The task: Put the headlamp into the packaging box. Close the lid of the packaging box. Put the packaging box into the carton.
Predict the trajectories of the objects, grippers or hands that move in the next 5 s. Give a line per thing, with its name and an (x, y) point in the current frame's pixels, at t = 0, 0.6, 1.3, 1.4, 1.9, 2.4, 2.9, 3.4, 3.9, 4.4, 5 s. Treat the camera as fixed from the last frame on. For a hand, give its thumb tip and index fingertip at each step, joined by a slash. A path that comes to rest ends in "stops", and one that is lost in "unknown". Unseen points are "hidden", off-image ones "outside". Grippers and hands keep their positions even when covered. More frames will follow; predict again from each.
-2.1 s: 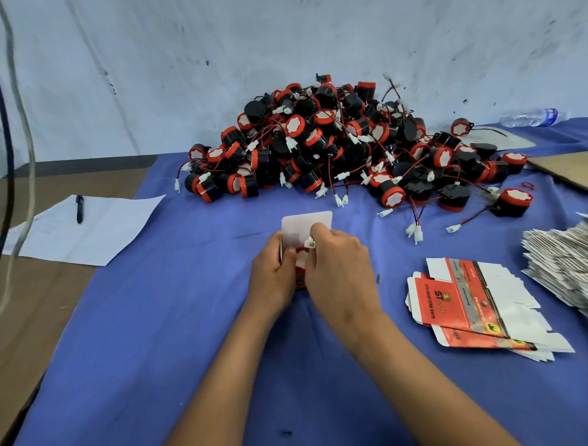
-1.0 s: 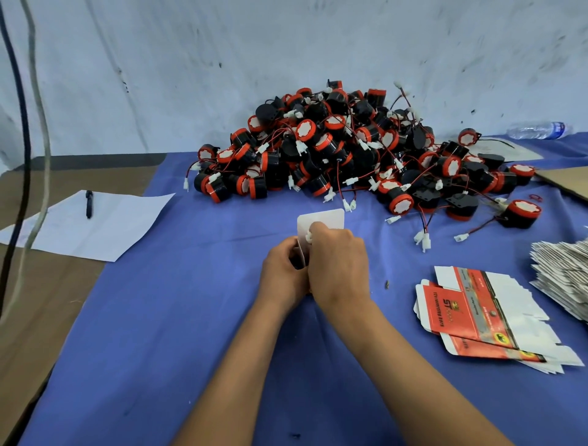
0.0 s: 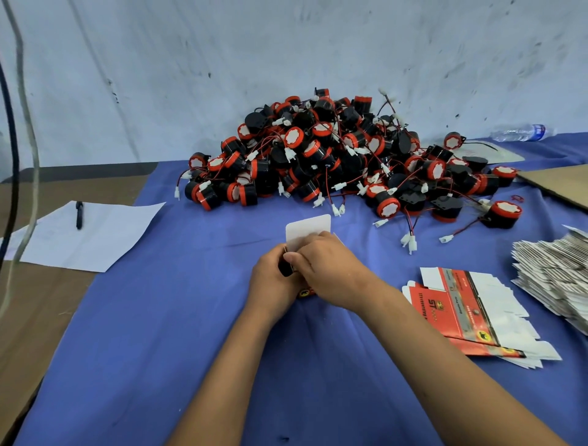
red printed packaging box: (298, 260) (304, 258) (315, 275) (318, 278) (306, 280) (308, 278) (304, 278) (306, 271) (308, 266) (544, 240) hidden
left hand: (306, 272)/(299, 270) (320, 282)/(309, 266) (306, 289)/(298, 260) (305, 278)/(302, 259) (287, 281)/(300, 264) (309, 287)/(301, 273) (299, 296)/(297, 255) (296, 273)/(296, 263) (299, 279)/(298, 248) (517, 226)/(528, 208) outside
right hand: (289, 253)/(297, 276) (313, 267)/(306, 276) (330, 247)/(325, 255) (321, 258)/(316, 252) (331, 270)/(307, 263) (308, 289)/(309, 269) (323, 256)/(305, 255) (321, 269)/(314, 260) (327, 281)/(313, 261) (585, 263)/(560, 221) outside

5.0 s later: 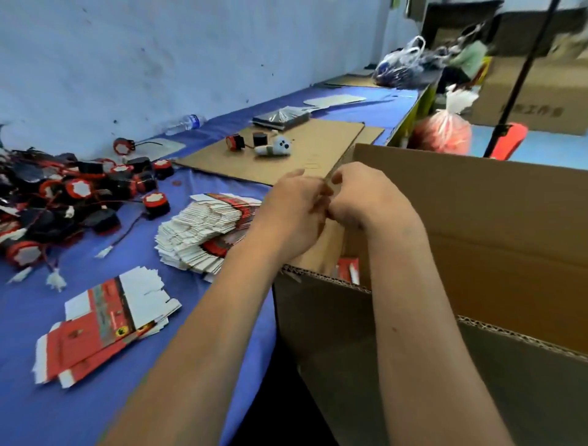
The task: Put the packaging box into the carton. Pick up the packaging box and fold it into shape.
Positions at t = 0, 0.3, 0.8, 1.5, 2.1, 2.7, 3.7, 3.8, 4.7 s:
red printed packaging box: (108, 313) (108, 313) (98, 320) outside outside outside outside outside outside
left hand: (315, 203)/(325, 200) (145, 276)/(153, 259) (100, 364)/(80, 329) outside outside outside outside outside outside
right hand: (332, 206)/(331, 190) (174, 235)/(157, 221) (115, 344)/(85, 271) outside outside outside outside outside outside

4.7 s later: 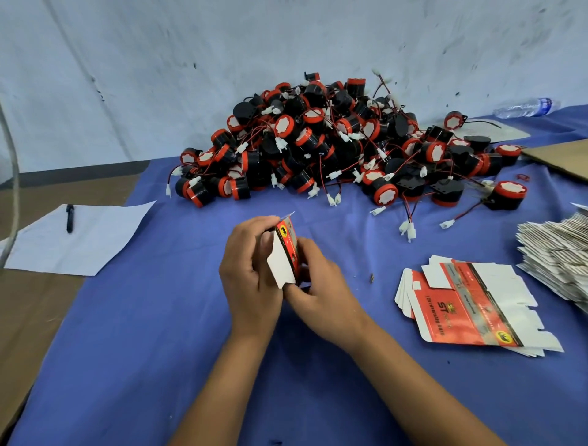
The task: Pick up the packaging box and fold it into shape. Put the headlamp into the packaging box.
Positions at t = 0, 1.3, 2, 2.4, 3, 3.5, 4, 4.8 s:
red printed packaging box: (287, 252) (311, 264) (303, 260) (306, 249) (300, 258) (272, 253) (270, 257) (286, 260)
red and black headlamp: (384, 193) (384, 193) (384, 193) (384, 193) (374, 185) (327, 256) (328, 212) (284, 261)
left hand: (267, 236)/(277, 220) (309, 296)/(308, 227) (293, 288)/(295, 224) (291, 274)/(292, 222) (282, 251)/(286, 252) (250, 248)/(249, 254) (242, 248)/(247, 258) (273, 251)/(279, 238)
right hand: (284, 281)/(278, 259) (312, 255)/(308, 254) (303, 258)/(303, 237) (317, 273)/(308, 266) (376, 201)/(372, 179) (309, 230)/(337, 239) (306, 229)/(320, 208) (282, 268)/(273, 243)

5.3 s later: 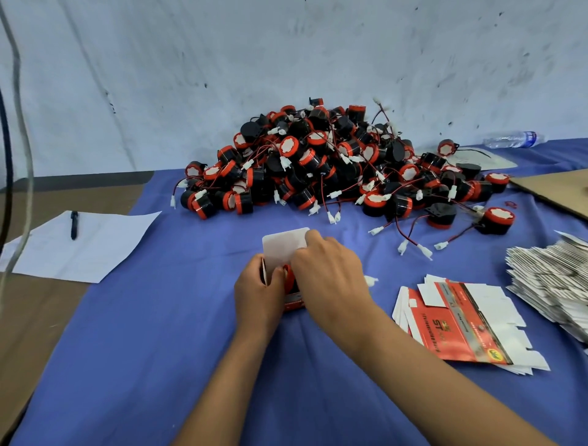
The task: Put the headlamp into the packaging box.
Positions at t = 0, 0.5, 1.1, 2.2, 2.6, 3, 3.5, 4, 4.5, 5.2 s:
red printed packaging box: (285, 276) (285, 273) (285, 246) (303, 274) (301, 275) (300, 263) (297, 258) (295, 256) (308, 275) (306, 257)
left hand: (278, 269)/(275, 277) (271, 266)/(277, 273) (267, 257)/(276, 271) (286, 272)/(281, 270) (282, 277)/(289, 273) (304, 269)/(298, 269) (306, 272)/(300, 275) (303, 273)/(297, 280) (304, 280)/(303, 279) (316, 297)/(314, 268)
right hand: (314, 271)/(302, 277) (288, 259)/(300, 266) (289, 280)/(282, 274) (374, 267)/(352, 254) (324, 286)/(314, 283) (318, 262)/(320, 263) (319, 265)/(311, 261) (306, 263)/(294, 267) (301, 268)/(307, 279) (305, 277)/(306, 291)

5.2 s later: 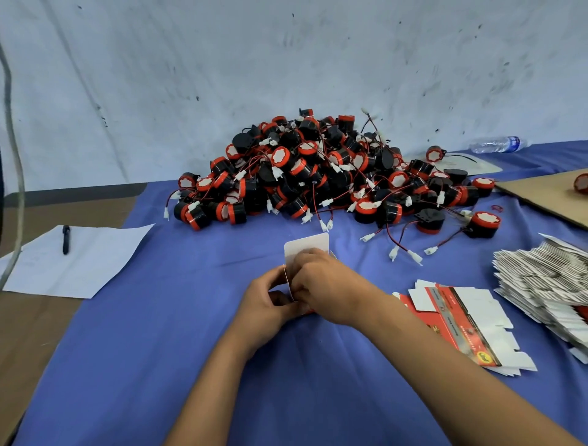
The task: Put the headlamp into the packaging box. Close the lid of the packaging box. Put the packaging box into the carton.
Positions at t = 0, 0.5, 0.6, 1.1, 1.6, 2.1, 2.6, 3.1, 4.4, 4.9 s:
red printed packaging box: (299, 267) (309, 289) (311, 291) (307, 296) (304, 293) (305, 293) (304, 288) (307, 282) hidden hidden
left hand: (309, 306)/(307, 277) (303, 304)/(303, 270) (296, 290)/(301, 269) (290, 294)/(302, 283) (297, 302)/(304, 287) (299, 313)/(299, 274) (298, 293)/(298, 268) (297, 296)/(301, 283) outside (452, 373)/(449, 300)
right hand: (298, 286)/(299, 300) (325, 268)/(323, 263) (322, 271)/(320, 259) (333, 288)/(312, 285) (303, 305)/(312, 289) (308, 290)/(305, 276) (314, 286)/(300, 272) (311, 294)/(315, 291) outside (488, 383)/(452, 275)

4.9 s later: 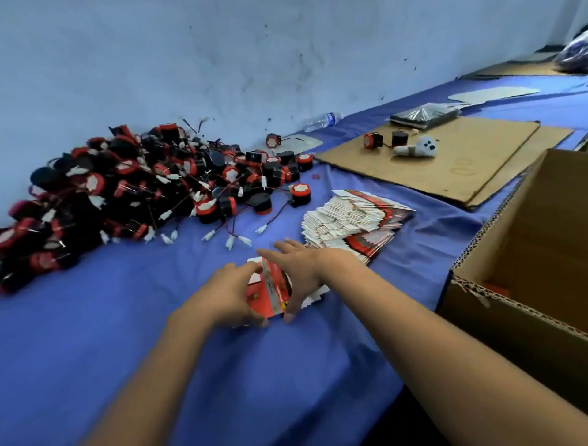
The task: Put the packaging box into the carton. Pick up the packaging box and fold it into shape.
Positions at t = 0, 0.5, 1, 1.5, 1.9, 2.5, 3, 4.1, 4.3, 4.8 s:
red printed packaging box: (271, 287) (202, 234) (97, 319) (85, 328) (96, 336) (133, 292) (91, 304) (93, 304) (56, 320) (110, 305)
left hand: (266, 325)/(264, 268) (134, 239)/(142, 215) (60, 301)/(87, 311) (64, 308)/(74, 312) (74, 302)/(100, 300) (113, 311)/(115, 283) (28, 315)/(79, 305) (76, 313)/(79, 306) (67, 336)/(92, 312) (80, 304)/(80, 274)
right hand: (288, 321)/(260, 248) (195, 224)/(190, 248) (80, 319)/(81, 313) (82, 338)/(79, 281) (85, 338)/(86, 290) (130, 278)/(134, 259) (106, 287)/(102, 297) (88, 310)/(107, 264) (50, 348)/(46, 299) (98, 307)/(107, 287)

